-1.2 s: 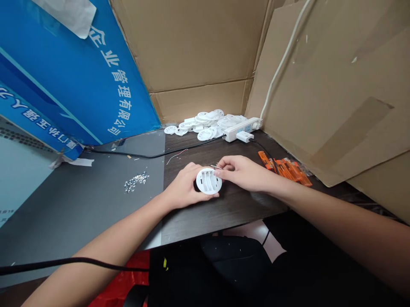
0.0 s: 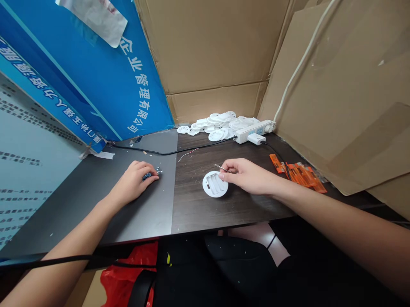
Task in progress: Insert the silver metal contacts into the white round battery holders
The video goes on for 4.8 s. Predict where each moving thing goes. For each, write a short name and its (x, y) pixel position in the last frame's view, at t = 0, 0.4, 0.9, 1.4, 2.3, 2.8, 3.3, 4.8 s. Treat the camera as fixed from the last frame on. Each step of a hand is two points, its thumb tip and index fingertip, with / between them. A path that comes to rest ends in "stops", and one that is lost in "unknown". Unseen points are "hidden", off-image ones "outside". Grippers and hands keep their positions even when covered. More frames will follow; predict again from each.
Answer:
white round battery holder: (215, 184) (217, 177) (217, 177) (216, 178) (217, 170) (217, 171) (215, 176) (216, 183)
small screwdriver with blue handle: (221, 168) (225, 161) (228, 162) (228, 163) (235, 161) (236, 160) (231, 164) hidden
small silver metal contact: hidden (200, 163) (211, 168) (213, 172) hidden hidden hidden hidden
left hand: (159, 176)/(156, 177) (199, 162)/(195, 162) (212, 170)/(210, 169) (211, 171)/(212, 172) (218, 184)/(216, 164) (218, 184)/(215, 165) (223, 192)/(224, 171) (220, 197)/(220, 193)
right hand: (218, 176)/(220, 179) (220, 169)/(223, 172) (221, 169)/(225, 173) (220, 171)/(224, 175) (224, 166)/(227, 169) (223, 166)/(229, 169) (220, 171)/(225, 173) (232, 179)/(213, 176)

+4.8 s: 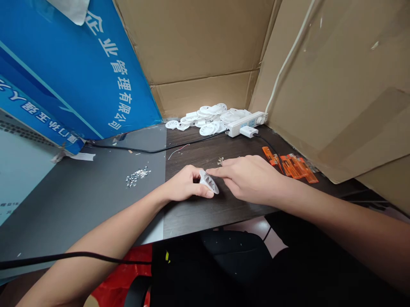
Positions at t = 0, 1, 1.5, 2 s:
left hand: (214, 197)/(214, 191) (215, 200)/(212, 195) (212, 201)/(206, 196) (213, 201)/(211, 196)
right hand: (226, 176)/(206, 173) (227, 177)/(209, 178) (227, 177)/(208, 181) (227, 178)/(212, 183)

